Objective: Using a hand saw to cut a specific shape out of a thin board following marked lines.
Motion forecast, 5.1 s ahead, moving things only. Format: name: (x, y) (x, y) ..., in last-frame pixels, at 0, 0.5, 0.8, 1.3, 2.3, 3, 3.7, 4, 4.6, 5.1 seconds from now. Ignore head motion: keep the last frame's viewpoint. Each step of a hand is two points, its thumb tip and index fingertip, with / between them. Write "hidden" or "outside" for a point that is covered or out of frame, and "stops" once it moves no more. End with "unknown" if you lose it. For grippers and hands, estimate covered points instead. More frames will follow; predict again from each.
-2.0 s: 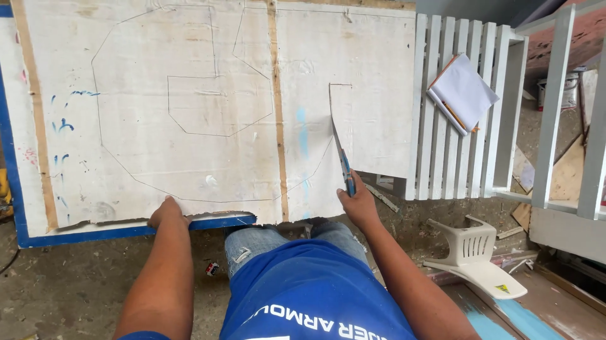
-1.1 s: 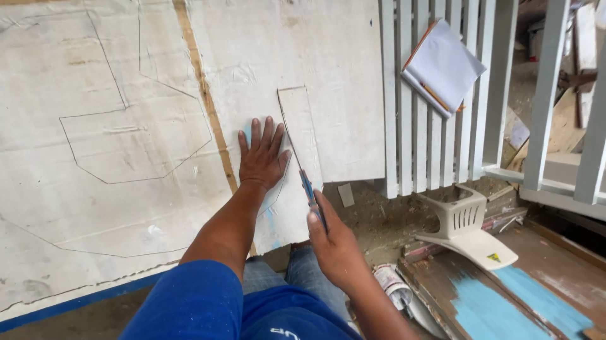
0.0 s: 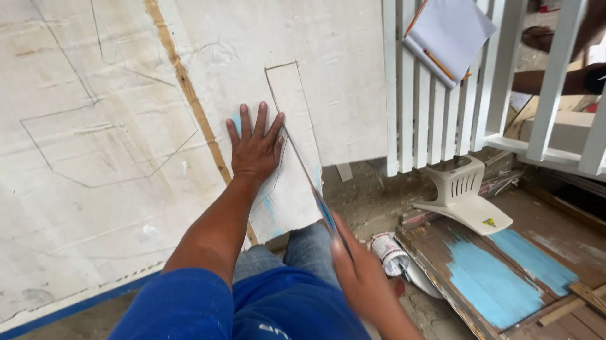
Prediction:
hand saw with blue handle: (316, 196) (320, 210) (301, 172) (320, 204) hidden (323, 179) (335, 179) (330, 174) stops
small white strip of board: (288, 94) (288, 94) (288, 94) (288, 94) (288, 94) (284, 83) (287, 77) (285, 77) (285, 89) (283, 98)
left hand: (285, 138)/(285, 114) (283, 140)/(284, 116) (283, 140)/(284, 115) (284, 136)/(284, 116) (290, 138)/(285, 111) (323, 152)/(296, 93) (331, 151)/(300, 95) (316, 153)/(292, 93) (317, 157)/(292, 97) (312, 154)/(295, 125)
right hand: (337, 243)/(333, 214) (342, 257)/(338, 226) (321, 218)/(321, 193) (339, 263)/(333, 228) unknown

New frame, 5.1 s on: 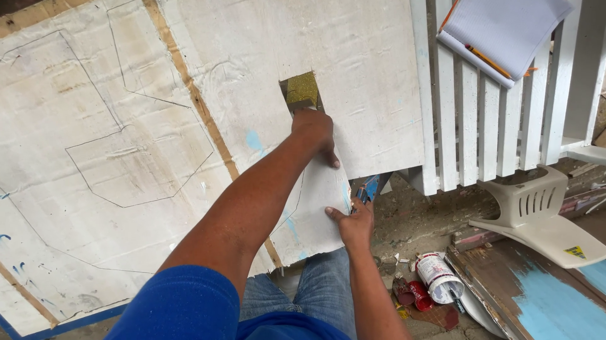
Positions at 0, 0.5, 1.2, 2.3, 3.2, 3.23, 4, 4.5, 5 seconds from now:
hand saw with blue handle: (367, 188) (366, 189) (356, 187) hidden hidden hidden (364, 248) (382, 298) (319, 258)
left hand: (341, 168)/(322, 136) (340, 174)/(322, 146) (338, 170)/(328, 150) (294, 195)/(295, 162) (292, 205)/(294, 174) (292, 205)/(295, 174) (298, 198)/(299, 167) (297, 196)/(299, 164) (298, 178)/(300, 154)
right hand: (331, 209)/(344, 204) (329, 209)/(343, 203) (328, 208)/(349, 196) (360, 173)/(361, 168) (367, 169)/(369, 160) (366, 170)/(369, 160) (361, 274)/(374, 261) outside (308, 331)/(332, 308)

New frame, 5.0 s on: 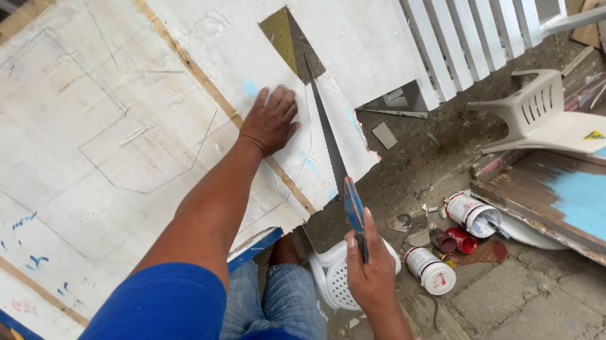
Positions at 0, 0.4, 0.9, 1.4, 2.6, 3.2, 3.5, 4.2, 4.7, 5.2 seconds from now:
hand saw with blue handle: (341, 170) (331, 175) (318, 118) (321, 141) (313, 91) (314, 80) (315, 91) (319, 131) (316, 105) (326, 148)
left hand: (298, 122)/(293, 98) (300, 120)/(307, 91) (293, 121)/(303, 93) (295, 121)/(305, 92) (293, 124)/(304, 94) (296, 121)/(302, 91) (298, 119)/(302, 88) (299, 114)/(305, 81) stops
right hand: (354, 241)/(369, 212) (339, 248)/(355, 218) (323, 177)/(336, 148) (329, 209)/(345, 183) (320, 148)/(334, 119) (325, 134)/(338, 102) (325, 147)/(340, 116) (327, 188)/(340, 164) (327, 158)/(338, 136) (335, 203)/(345, 181)

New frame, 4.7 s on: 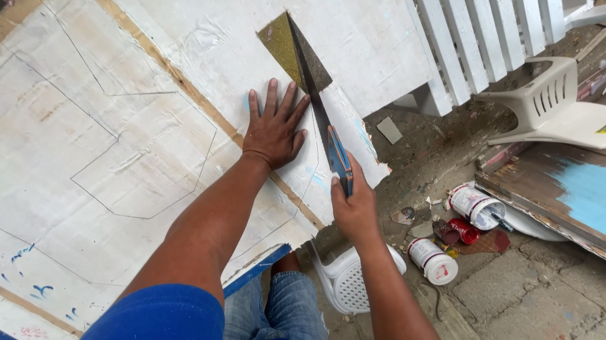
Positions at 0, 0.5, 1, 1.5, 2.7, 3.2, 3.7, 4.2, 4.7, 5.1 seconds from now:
hand saw with blue handle: (324, 126) (334, 171) (341, 198) (320, 119) (321, 122) (319, 105) (337, 177) (343, 201) (316, 102) (348, 202)
right hand: (337, 184)/(347, 157) (346, 231)/(355, 204) (350, 266)/(363, 238) (331, 178)/(342, 149) (330, 180)/(343, 154) (323, 164)/(338, 137) (345, 244)/(347, 235) (354, 273)/(353, 262) (324, 161)/(335, 137) (360, 277)/(365, 258)

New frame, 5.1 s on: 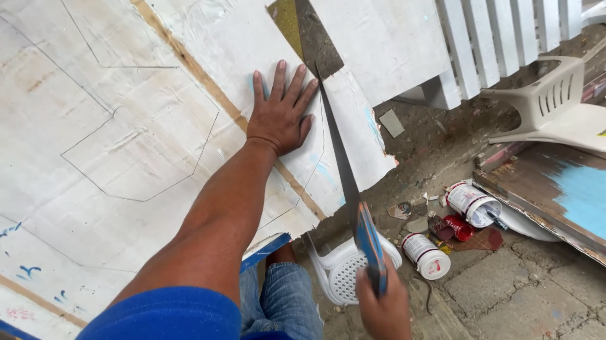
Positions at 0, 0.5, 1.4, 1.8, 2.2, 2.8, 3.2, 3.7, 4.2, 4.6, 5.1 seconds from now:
hand saw with blue handle: (351, 194) (337, 143) (337, 155) (328, 114) (345, 186) (320, 81) (321, 76) (346, 187) (324, 85) (352, 204) (321, 78)
left hand: (313, 116)/(316, 81) (311, 116)/(315, 80) (310, 117)/(317, 83) (310, 118)/(317, 84) (312, 115)/(316, 81) (312, 118)/(316, 83) (312, 131)/(313, 92) (313, 137)/(313, 93) stops
right hand: (361, 270)/(366, 251) (345, 217)/(345, 199) (341, 228)/(351, 204) (332, 186)/(344, 162) (353, 260)/(356, 252) (327, 139)/(337, 116) (327, 137)/(341, 105) (352, 260)/(366, 233) (333, 147)/(346, 121) (360, 292)/(381, 261) (329, 142)/(340, 114)

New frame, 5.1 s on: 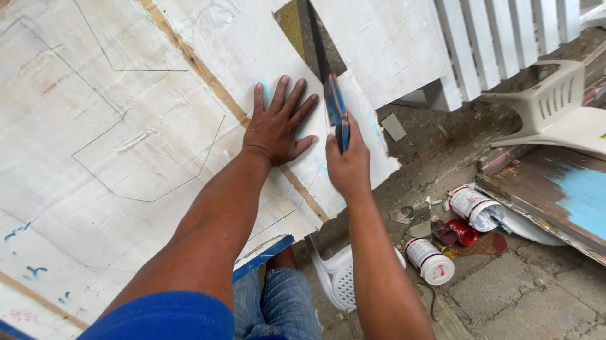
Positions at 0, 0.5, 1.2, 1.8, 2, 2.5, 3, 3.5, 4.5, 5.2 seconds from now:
hand saw with blue handle: (328, 78) (352, 175) (361, 209) (342, 146) (360, 215) (331, 97) (343, 156) (326, 76) (328, 85) (326, 84)
right hand: (335, 141)/(346, 113) (360, 242)/(365, 223) (374, 292)/(385, 267) (351, 224)/(366, 196) (367, 303)/(389, 271) (339, 158)/(352, 131) (351, 221)/(364, 200) (334, 128)/(352, 93) (337, 142)/(351, 121) (334, 144)/(347, 121)

